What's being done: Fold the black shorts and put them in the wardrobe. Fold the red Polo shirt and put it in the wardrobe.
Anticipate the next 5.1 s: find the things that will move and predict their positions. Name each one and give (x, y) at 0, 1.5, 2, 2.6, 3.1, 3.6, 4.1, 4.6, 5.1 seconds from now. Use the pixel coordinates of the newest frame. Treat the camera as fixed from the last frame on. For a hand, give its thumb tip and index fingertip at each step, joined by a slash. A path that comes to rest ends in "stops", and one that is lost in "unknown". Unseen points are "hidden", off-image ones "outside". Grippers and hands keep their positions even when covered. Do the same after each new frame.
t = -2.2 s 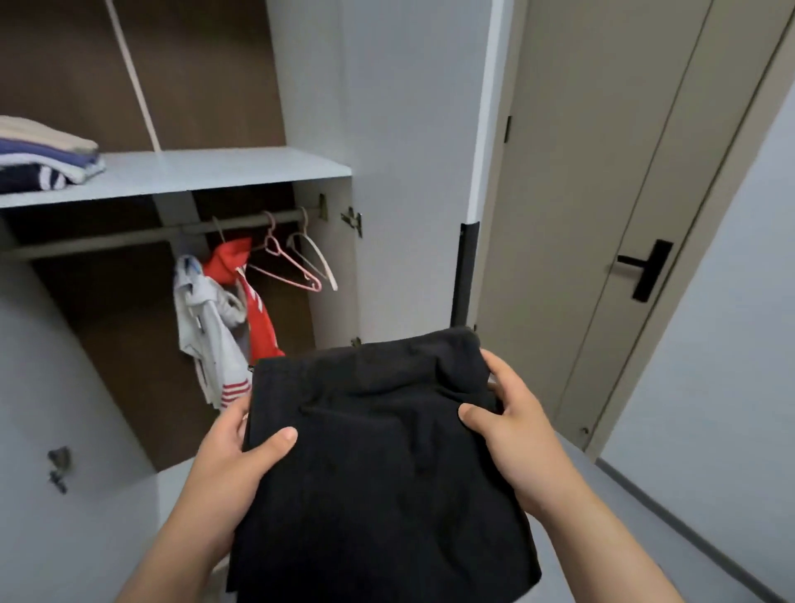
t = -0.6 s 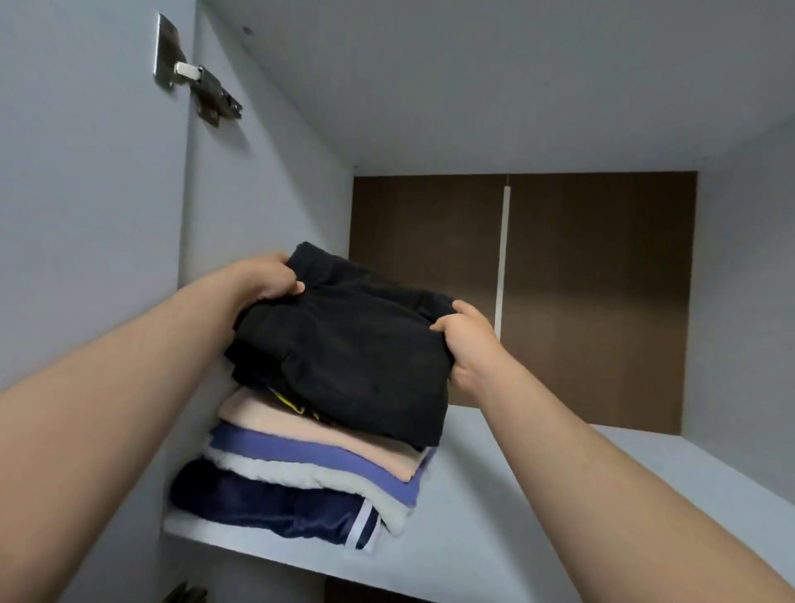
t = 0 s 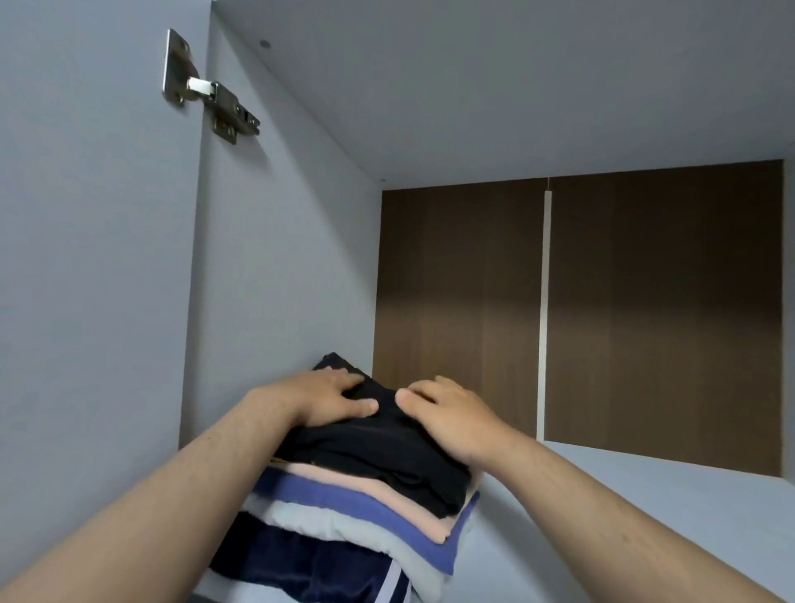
folded black shorts: (373, 441) (345, 443) (345, 443) hidden hidden hidden hidden hidden hidden
left hand: (377, 404)/(364, 376) (367, 467)/(383, 431) unknown
right hand: (399, 389)/(402, 385) (459, 515)/(470, 458) unknown

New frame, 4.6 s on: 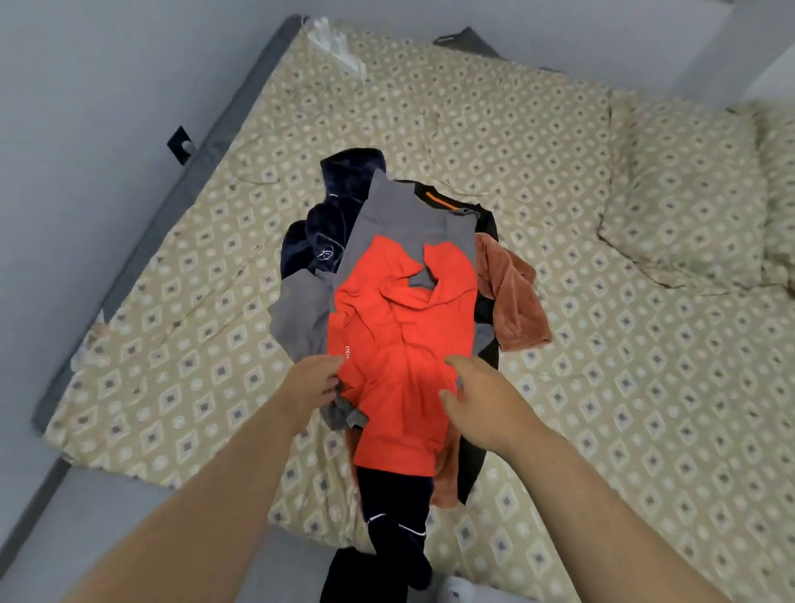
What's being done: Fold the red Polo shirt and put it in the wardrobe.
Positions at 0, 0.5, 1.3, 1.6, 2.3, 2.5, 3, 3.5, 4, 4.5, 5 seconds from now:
red polo shirt: (402, 346) (400, 335) (527, 299) outside hidden hidden hidden outside outside outside (767, 502)
left hand: (342, 364)/(343, 366) (347, 353)/(341, 352) (493, 196)/(516, 218) (696, 381)/(737, 246) unknown
right hand: (440, 388)/(446, 354) (392, 384)/(396, 368) (614, 286)/(592, 263) unknown

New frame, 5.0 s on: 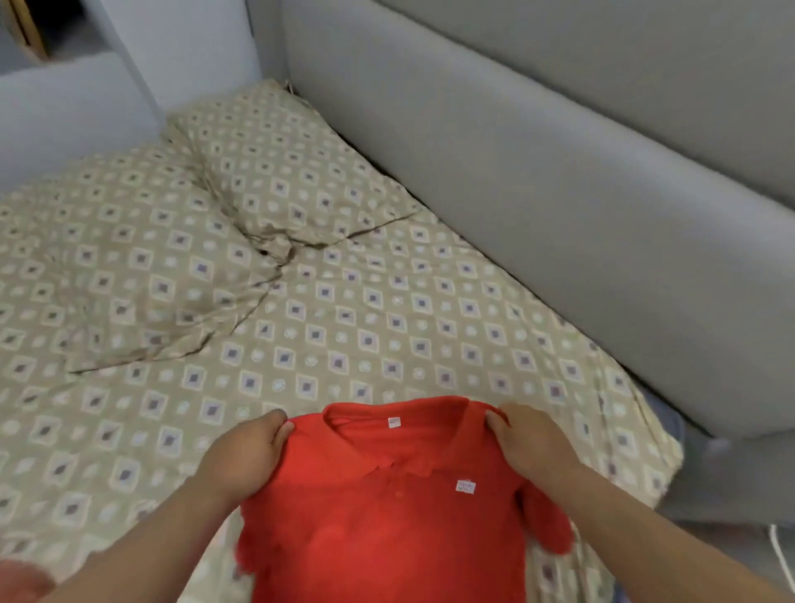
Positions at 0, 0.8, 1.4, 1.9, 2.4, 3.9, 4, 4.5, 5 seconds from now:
red polo shirt: (395, 522) (390, 377) (369, 401) (396, 389) (401, 376) (391, 381) (391, 381) (392, 381) (387, 393)
left hand: (287, 420)/(279, 438) (312, 288)/(302, 301) (309, 290)/(297, 294) (484, 358)/(472, 325) (491, 374)/(473, 326) (490, 385)/(474, 334) (491, 385)/(473, 334) (490, 384)/(473, 330) (499, 429)/(502, 374)
right hand: (487, 407)/(500, 436) (441, 287)/(454, 302) (509, 314)/(505, 322) (523, 368)/(521, 383) (543, 333)/(524, 357) (531, 350)/(536, 357) (537, 360)/(540, 358) (513, 328)/(516, 330) (516, 310)/(521, 309)

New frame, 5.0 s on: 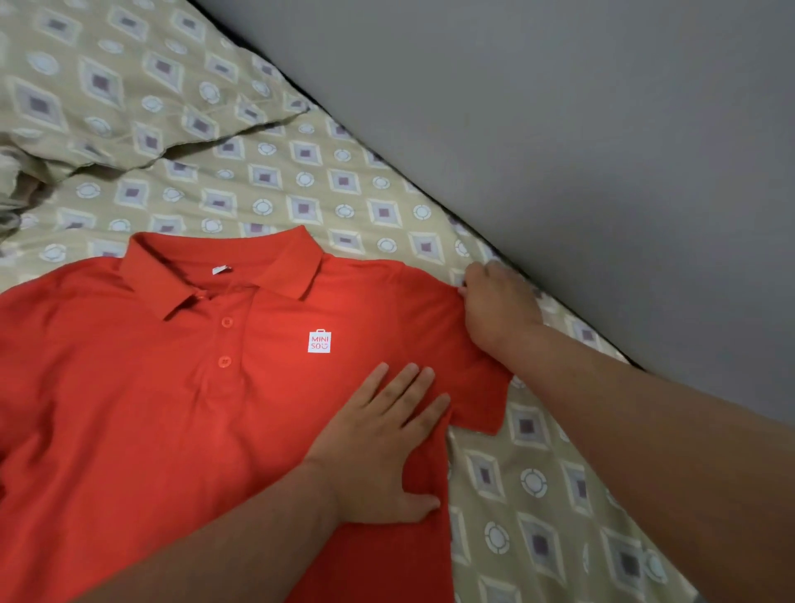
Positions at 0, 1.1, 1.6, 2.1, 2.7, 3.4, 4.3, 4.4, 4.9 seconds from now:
red polo shirt: (224, 454) (204, 449) (166, 444) (189, 429) (131, 441) (183, 440) (175, 480) (191, 473) (188, 450)
left hand: (431, 504)/(439, 394) outside outside outside outside outside outside outside outside
right hand: (463, 280)/(471, 278) (53, 435)/(93, 367) (62, 433)/(101, 370) (70, 432)/(106, 371) (11, 304)/(21, 297) (51, 494)/(101, 413) (16, 504)/(63, 429) (48, 498)/(101, 421) (64, 504)/(109, 429)

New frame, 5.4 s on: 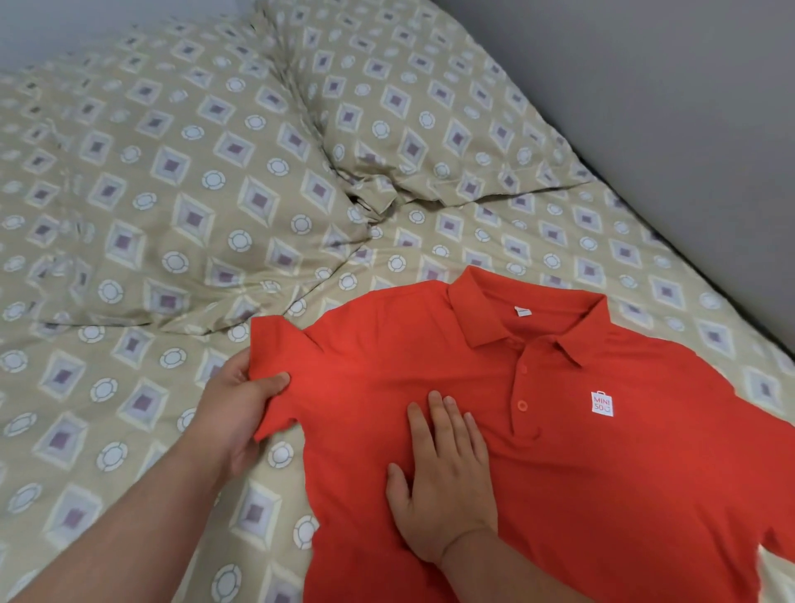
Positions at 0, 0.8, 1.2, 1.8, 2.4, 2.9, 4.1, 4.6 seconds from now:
red polo shirt: (528, 466) (515, 502) (560, 485) (565, 464) (523, 489) (517, 507) outside (574, 588)
left hand: (289, 384)/(292, 350) (442, 411)/(397, 345) (694, 436)/(691, 378) (733, 467)/(715, 407) (501, 426)/(469, 374) (504, 429)/(478, 370) outside outside
right hand: (393, 475)/(414, 420) (595, 572)/(595, 501) (763, 587)/(755, 556) (777, 491)/(794, 435) (588, 434)/(623, 390) (583, 442)/(617, 400) outside outside

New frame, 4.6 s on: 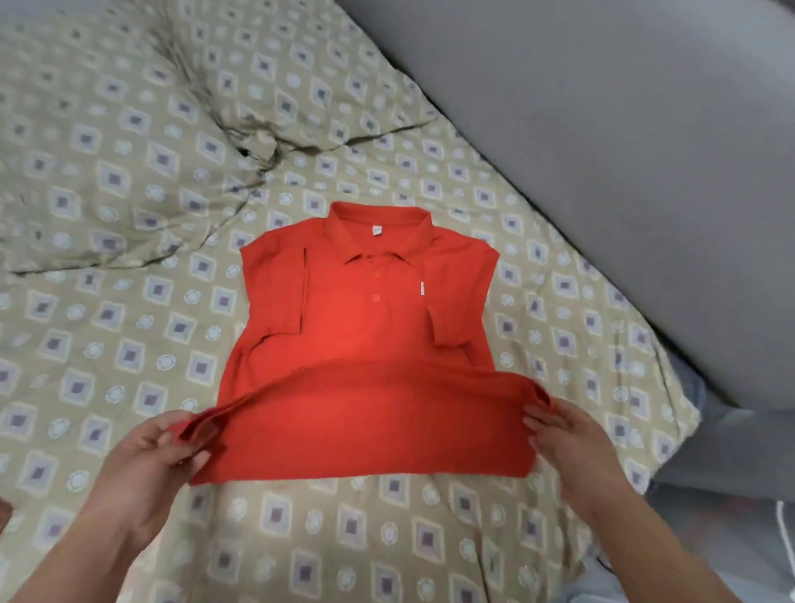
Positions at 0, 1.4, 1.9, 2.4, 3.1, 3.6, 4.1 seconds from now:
red polo shirt: (373, 354) (371, 279) (332, 389) (352, 376) (351, 380) (352, 375) (355, 381)
left hand: (199, 451)/(204, 425) (216, 321)/(219, 326) (30, 310)/(42, 304) (194, 281)/(209, 279) (247, 437)/(245, 437) (218, 421)/(221, 409) (237, 363)/(224, 379)
right hand: (534, 433)/(530, 406) (505, 335)/(510, 336) (609, 294)/(602, 299) (482, 275)/(473, 273) (455, 424)/(459, 420) (481, 409)/(480, 396) (444, 299)/(448, 313)

